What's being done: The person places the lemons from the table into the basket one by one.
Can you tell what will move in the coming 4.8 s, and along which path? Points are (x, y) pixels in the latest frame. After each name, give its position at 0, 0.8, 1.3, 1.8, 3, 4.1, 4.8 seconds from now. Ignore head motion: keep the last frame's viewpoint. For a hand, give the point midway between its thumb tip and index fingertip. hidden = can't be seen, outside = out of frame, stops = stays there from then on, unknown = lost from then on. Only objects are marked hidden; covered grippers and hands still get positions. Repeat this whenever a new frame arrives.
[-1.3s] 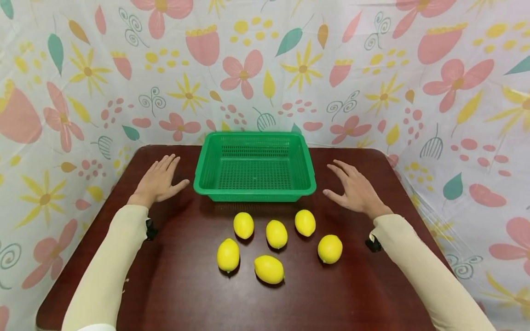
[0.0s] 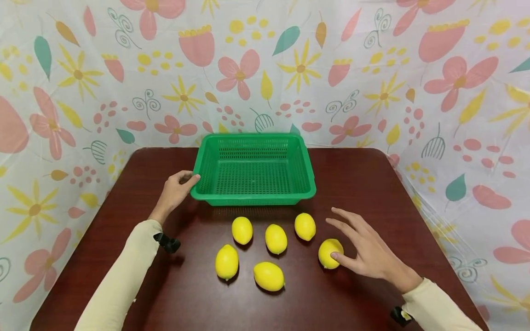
yellow lemon: (330, 254) (330, 254) (331, 254) (338, 239) (293, 152) (273, 158) (275, 163)
right hand: (336, 237) (337, 255) (338, 256) (345, 241) (299, 153) (280, 158) (279, 155)

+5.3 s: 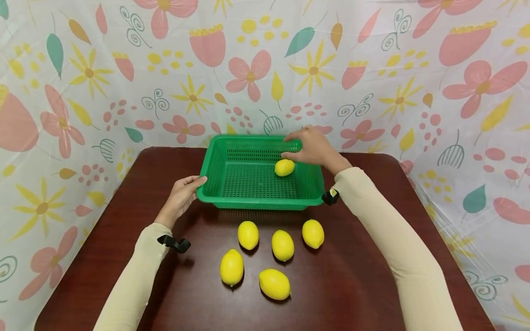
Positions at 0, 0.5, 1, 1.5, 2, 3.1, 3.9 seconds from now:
yellow lemon: (313, 234) (313, 234) (313, 234) (313, 234) (312, 233) (322, 211) (293, 168)
right hand: (292, 151) (316, 172) (336, 203) (324, 227) (318, 232) (329, 209) (299, 168)

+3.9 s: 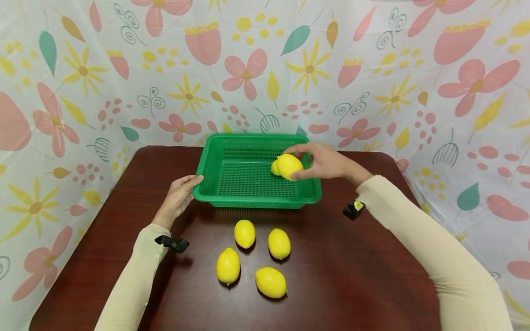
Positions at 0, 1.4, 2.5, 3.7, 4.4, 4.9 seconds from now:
yellow lemon: (289, 166) (259, 157) stops
right hand: (295, 166) (265, 157) (271, 145) (288, 224) (284, 240) (284, 242)

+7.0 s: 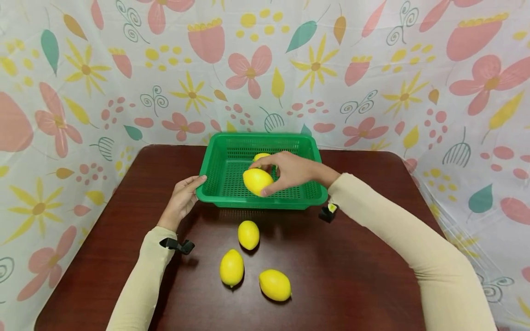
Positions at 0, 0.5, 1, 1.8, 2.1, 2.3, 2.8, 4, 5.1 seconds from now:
yellow lemon: (258, 182) (250, 159) (242, 160) (236, 161) stops
right hand: (264, 182) (255, 159) (248, 160) (245, 158) (245, 151) (250, 148) (271, 181) (279, 275) (280, 278)

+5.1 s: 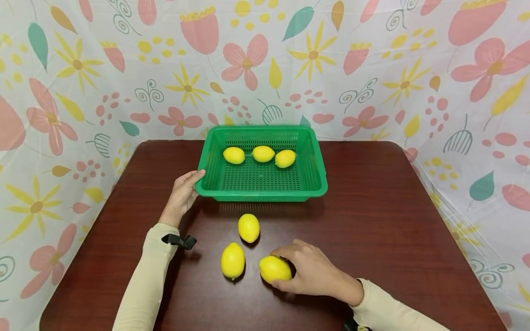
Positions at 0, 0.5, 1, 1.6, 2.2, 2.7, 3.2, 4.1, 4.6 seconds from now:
yellow lemon: (275, 270) (274, 246) (269, 213) (255, 163) (243, 160) (237, 163) (239, 169) stops
right hand: (281, 271) (278, 247) (273, 212) (262, 163) (249, 159) (243, 161) (242, 155) (256, 188) (256, 224)

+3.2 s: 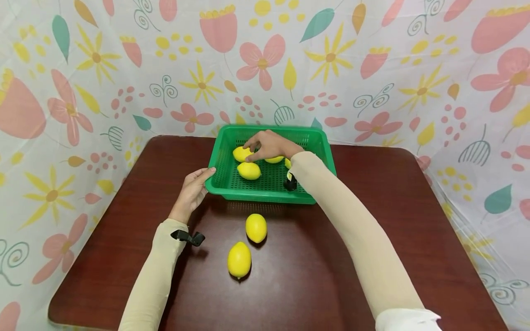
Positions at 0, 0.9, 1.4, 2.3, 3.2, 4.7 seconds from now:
yellow lemon: (256, 228) (256, 228) (256, 228) (256, 228) (259, 220) (279, 160)
right hand: (253, 155) (268, 189) (266, 225) (263, 228) (265, 221) (284, 161)

